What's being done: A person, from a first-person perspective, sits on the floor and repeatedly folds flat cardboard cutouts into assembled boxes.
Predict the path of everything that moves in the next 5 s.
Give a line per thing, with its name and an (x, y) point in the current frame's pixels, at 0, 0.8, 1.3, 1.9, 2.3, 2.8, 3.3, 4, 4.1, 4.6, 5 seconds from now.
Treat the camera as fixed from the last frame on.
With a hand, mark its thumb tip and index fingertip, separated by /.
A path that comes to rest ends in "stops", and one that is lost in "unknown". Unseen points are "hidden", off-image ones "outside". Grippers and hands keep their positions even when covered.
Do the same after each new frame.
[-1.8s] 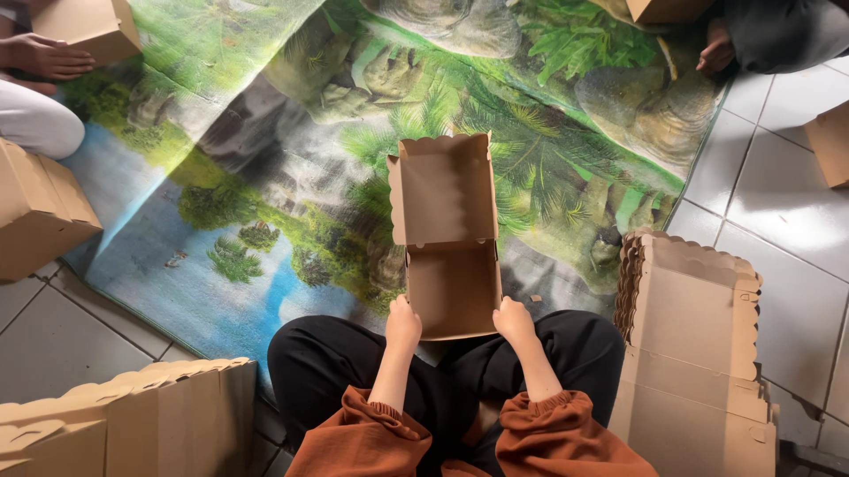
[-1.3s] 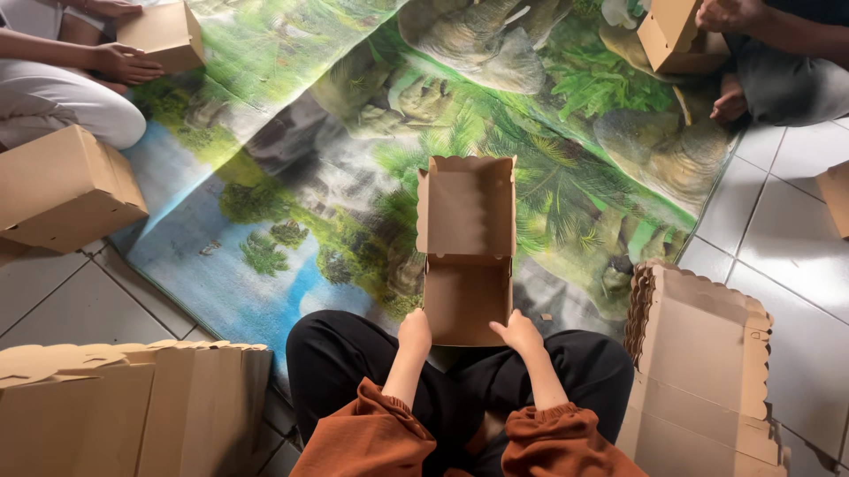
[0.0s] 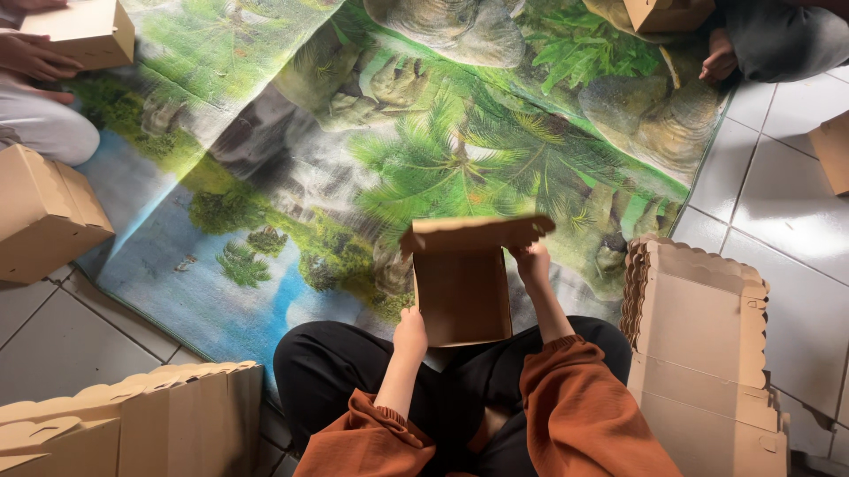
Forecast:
brown cardboard box with scalloped lid: (463, 274) (466, 290) (466, 291) (457, 258) (460, 260) (477, 267) stops
left hand: (415, 330)/(416, 317) (419, 325)/(420, 317) (419, 322)/(426, 308) (440, 324)/(414, 292) (427, 308)/(416, 298) (457, 322)/(462, 319) (463, 318)/(466, 319) (465, 319)/(464, 321) stops
right hand: (511, 247)/(517, 252) (504, 260)/(506, 248) (502, 263)/(504, 249) (515, 270)/(524, 262) (487, 312)/(482, 302) (474, 320)/(475, 305) (485, 320)/(489, 316) (473, 325)/(477, 325) stops

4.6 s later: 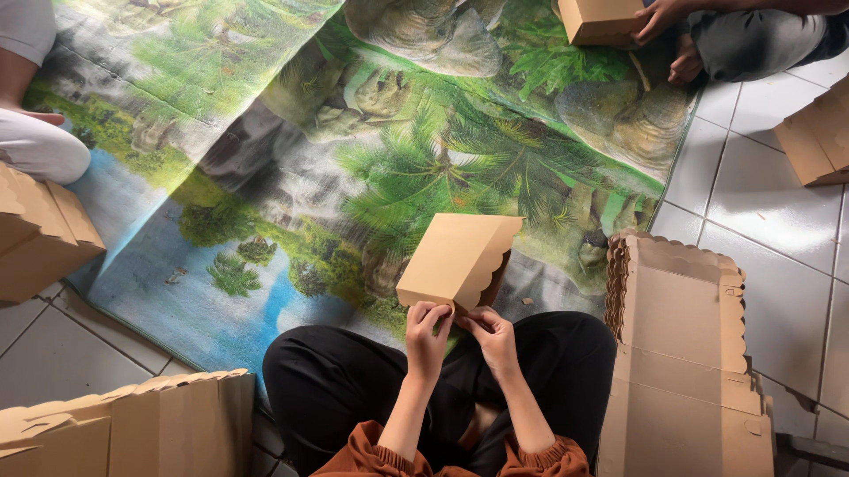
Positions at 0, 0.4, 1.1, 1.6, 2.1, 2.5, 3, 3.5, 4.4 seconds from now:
right hand: (458, 318)/(460, 318) (461, 315)/(462, 313) (456, 308)/(453, 305) (459, 306)/(457, 302) (460, 310)/(459, 311) (468, 300)/(461, 290) (464, 303)/(468, 317) (460, 311)/(472, 318) (461, 303)/(473, 311)

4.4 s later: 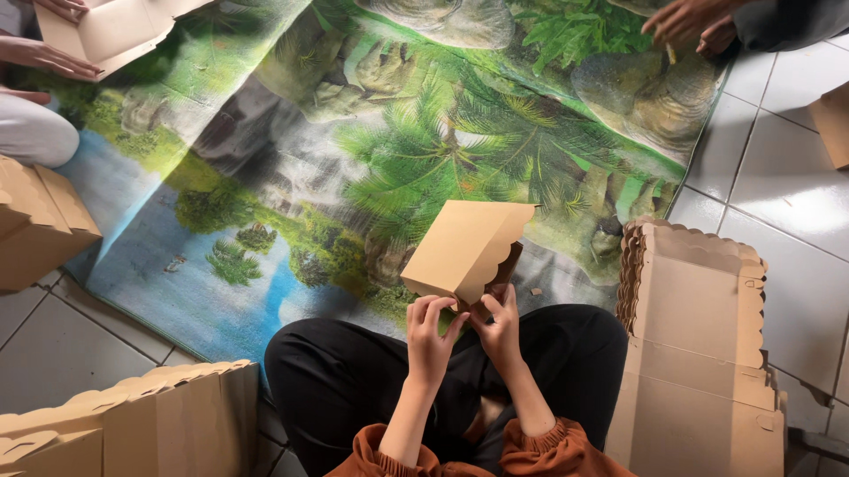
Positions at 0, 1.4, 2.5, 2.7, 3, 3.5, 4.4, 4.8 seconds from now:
brown cardboard box with scalloped lid: (466, 252) (466, 250) (467, 250) (466, 252) (465, 249) (453, 256) (445, 249) (435, 256)
left hand: (467, 312)/(451, 304) (457, 304)/(457, 305) (457, 304)/(459, 299) (457, 300)/(457, 299) (460, 300)/(459, 300) (422, 302)/(421, 299) (386, 275)/(385, 270) (434, 315)/(441, 318)
right hand: (469, 302)/(481, 311) (466, 301)/(462, 293) (469, 304)/(477, 309) (465, 310)/(472, 314) (468, 310)/(471, 313) (543, 262)/(525, 270) (501, 279)/(499, 279) (484, 290)/(487, 297)

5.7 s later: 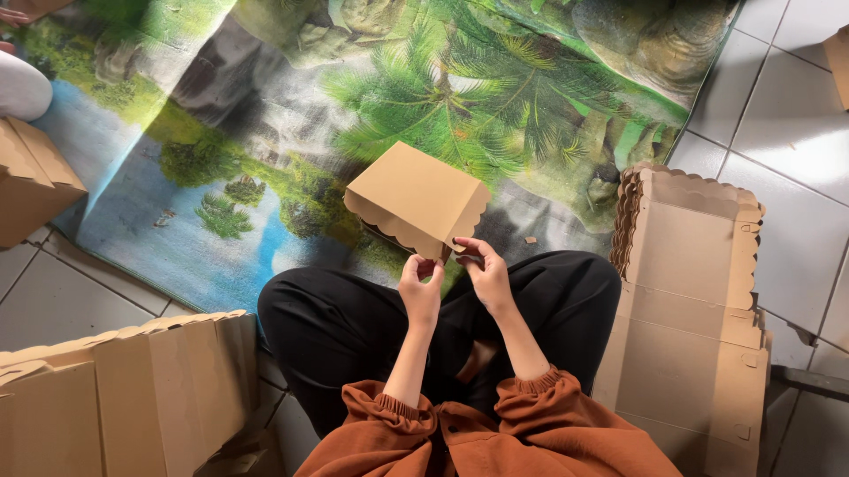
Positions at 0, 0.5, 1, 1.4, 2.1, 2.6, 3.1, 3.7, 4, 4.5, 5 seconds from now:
left hand: (441, 263)/(434, 263) (446, 253)/(442, 256) (448, 257)/(444, 259) (450, 259)/(445, 262) (448, 261)/(445, 258) (452, 260)/(450, 260) (442, 272)/(457, 263) (449, 285)/(430, 254) (351, 236)/(353, 241) (372, 211)/(361, 210) (369, 212)/(354, 203)
right hand: (460, 256)/(457, 239) (455, 245)/(456, 245) (458, 245)/(460, 246) (460, 249)/(461, 249) (457, 251)/(459, 252) (459, 253)/(458, 254) (463, 255)/(466, 256) (464, 252)/(470, 254) (466, 252)/(469, 265) (462, 265)/(462, 267) (456, 267)/(445, 248)

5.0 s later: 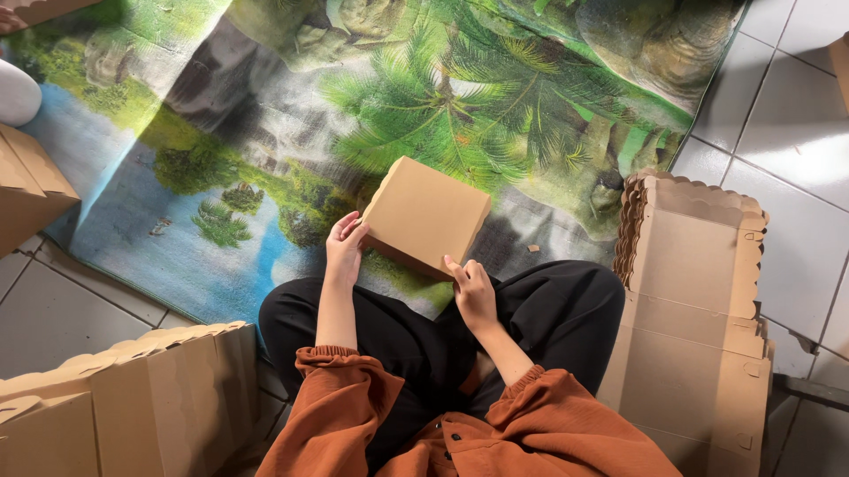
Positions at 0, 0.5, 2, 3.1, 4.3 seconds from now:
brown cardboard box with scalloped lid: (424, 217) (423, 219) (423, 219) (445, 212) (447, 197)
left hand: (370, 223)/(355, 213) (376, 221)/(357, 213) (390, 244)/(369, 232) (424, 268)/(405, 212) (399, 243)/(405, 200)
right hand: (459, 278)/(448, 260) (460, 278)/(448, 264) (455, 271)/(465, 246) (475, 264)/(471, 224) (448, 210)/(470, 186)

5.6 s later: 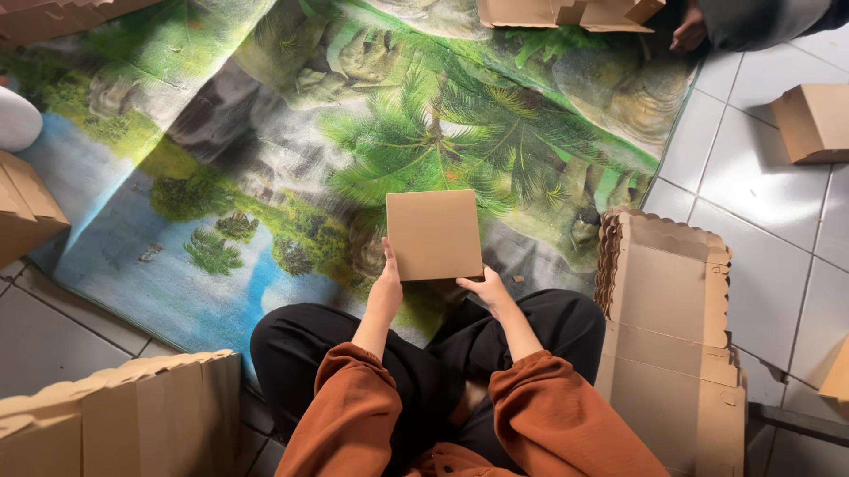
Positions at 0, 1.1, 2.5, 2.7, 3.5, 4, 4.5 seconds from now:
brown cardboard box with scalloped lid: (434, 236) (408, 237) outside outside hidden hidden hidden
left hand: (388, 286)/(387, 245) (397, 315)/(361, 282) outside outside (487, 411)/(517, 422) outside outside
right hand: (455, 284)/(471, 261) (491, 252)/(488, 238) outside outside (633, 325)/(626, 300) outside outside

